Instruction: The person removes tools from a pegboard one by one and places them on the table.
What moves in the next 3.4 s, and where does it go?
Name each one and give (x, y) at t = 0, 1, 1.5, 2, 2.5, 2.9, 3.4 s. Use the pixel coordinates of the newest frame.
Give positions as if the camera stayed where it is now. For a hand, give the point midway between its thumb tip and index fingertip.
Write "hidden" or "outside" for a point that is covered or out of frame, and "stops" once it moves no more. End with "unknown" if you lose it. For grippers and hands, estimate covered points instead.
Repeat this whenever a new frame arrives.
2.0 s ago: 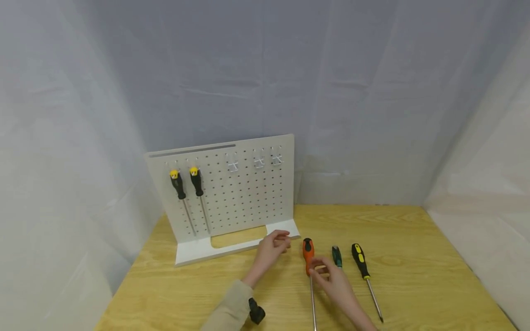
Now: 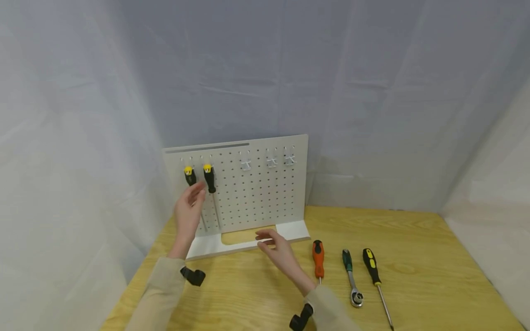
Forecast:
black screwdriver with yellow cap: (212, 191) (215, 195) (216, 194) (215, 194) (216, 197) (217, 199) (224, 202)
left hand: (199, 186) (206, 183) (206, 182) (206, 182) (207, 185) (209, 187) (216, 188)
right hand: (251, 235) (231, 221) (222, 226) (222, 228) (222, 232) (224, 232) (229, 235)

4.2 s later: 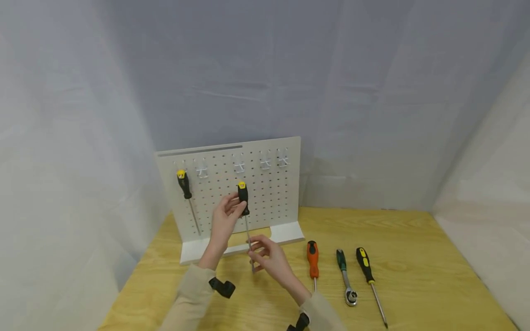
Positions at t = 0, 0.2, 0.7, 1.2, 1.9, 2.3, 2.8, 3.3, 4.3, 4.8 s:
black screwdriver with yellow cap: (245, 213) (253, 218) (268, 231) (280, 244) (288, 263) (288, 269) stops
left hand: (237, 197) (244, 201) (260, 214) (271, 227) (281, 246) (282, 252) (280, 252) (279, 252) (277, 251) (269, 239)
right hand: (241, 244) (246, 247) (260, 255) (271, 268) (279, 287) (279, 292) (279, 292) (279, 293) (280, 288) (278, 278)

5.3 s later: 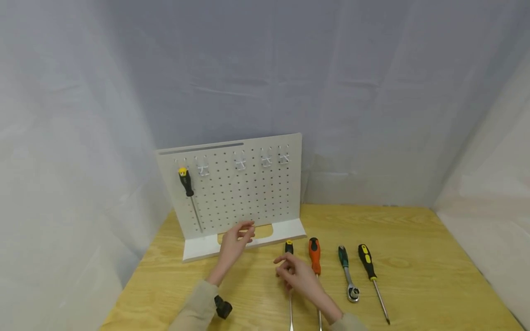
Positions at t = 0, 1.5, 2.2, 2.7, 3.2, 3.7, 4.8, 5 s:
left hand: (248, 223) (177, 184) (184, 185) stops
right hand: (268, 263) (229, 230) (217, 224) (208, 225) (199, 228) (201, 231) (204, 233) (205, 233)

